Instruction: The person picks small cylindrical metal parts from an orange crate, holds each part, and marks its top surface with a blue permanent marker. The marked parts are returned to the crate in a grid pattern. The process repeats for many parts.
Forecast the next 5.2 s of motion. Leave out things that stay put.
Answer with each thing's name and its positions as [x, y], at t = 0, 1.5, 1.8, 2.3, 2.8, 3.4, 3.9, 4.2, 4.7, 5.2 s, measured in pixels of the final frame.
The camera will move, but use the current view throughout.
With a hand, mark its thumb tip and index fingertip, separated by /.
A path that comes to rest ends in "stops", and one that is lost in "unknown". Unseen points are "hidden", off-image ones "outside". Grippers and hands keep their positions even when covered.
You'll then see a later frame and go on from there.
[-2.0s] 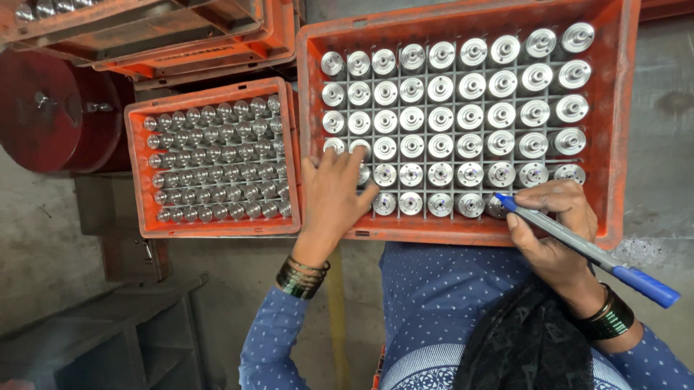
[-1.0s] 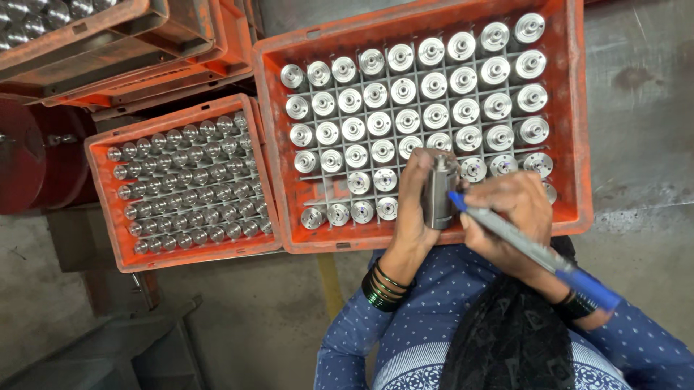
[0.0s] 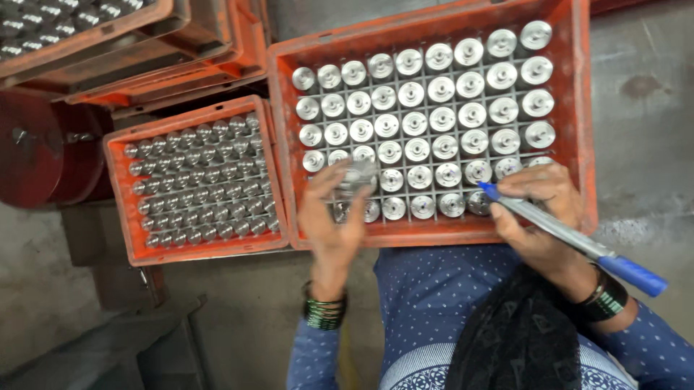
blue permanent marker: [570, 237] [558, 240] [565, 246] [545, 257] outside [625, 224] [560, 247] [561, 250] [574, 259] [530, 254]
cylindrical steel part: [356, 182] [316, 192] stops
cylindrical steel part: hidden [351, 193] [419, 189] [437, 192] [639, 138] hidden hidden hidden hidden hidden
cylindrical steel part: [391, 180] [391, 180] [391, 180] [391, 180] [391, 181] [392, 182] [405, 167] [440, 181] [449, 191] [430, 190]
left hand: [369, 189]/[342, 174] [363, 237]/[309, 162] [397, 153]/[424, 145] [422, 157]/[429, 156] [401, 195]/[419, 165] [386, 191]/[400, 169] [385, 139]/[424, 147] [418, 149]/[445, 147] [425, 149]/[458, 154] [407, 151]/[432, 157]
right hand: [490, 201]/[514, 187] [483, 210]/[504, 199] [487, 215]/[508, 201] [477, 215]/[501, 199] [650, 163]/[671, 164] [679, 80]/outside [508, 215]/[535, 187] [479, 216]/[501, 200] [482, 213]/[505, 206] [463, 217]/[477, 207]

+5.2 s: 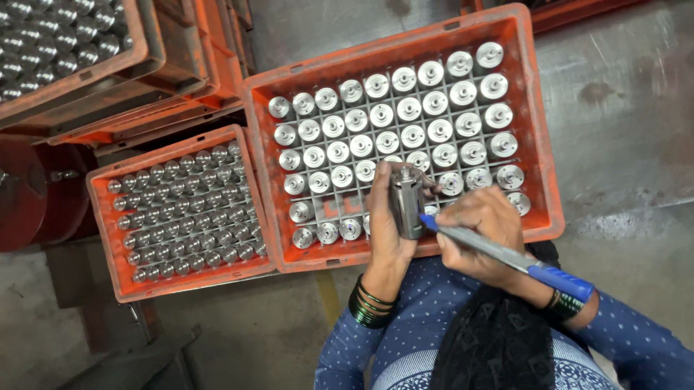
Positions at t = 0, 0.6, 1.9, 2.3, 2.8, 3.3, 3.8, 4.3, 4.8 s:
blue permanent marker: [505, 257] [430, 202] [479, 291] [487, 247] [649, 191] [640, 180] [630, 166] [536, 261] [510, 280]
cylindrical steel part: [409, 203] [330, 222] [324, 207] stops
cylindrical steel part: [396, 192] [396, 192] [399, 211] [411, 203] [581, 130] hidden hidden hidden hidden
cylindrical steel part: [423, 189] [423, 189] [423, 189] [423, 189] [423, 189] [425, 189] [405, 192] [415, 207] [409, 209]
left hand: [383, 167]/[408, 171] [339, 228]/[334, 210] [385, 185]/[395, 176] [376, 176]/[385, 174] [430, 194]/[432, 165] [411, 193]/[442, 174] [391, 171]/[410, 149] [400, 178]/[416, 172] [384, 170]/[412, 173]
right hand: [440, 226]/[451, 216] [413, 210]/[415, 184] [418, 239]/[425, 235] [441, 227]/[456, 205] [600, 167]/[615, 144] [634, 77]/[665, 53] [580, 145]/[617, 109] [451, 222]/[470, 211] [439, 236]/[450, 228]

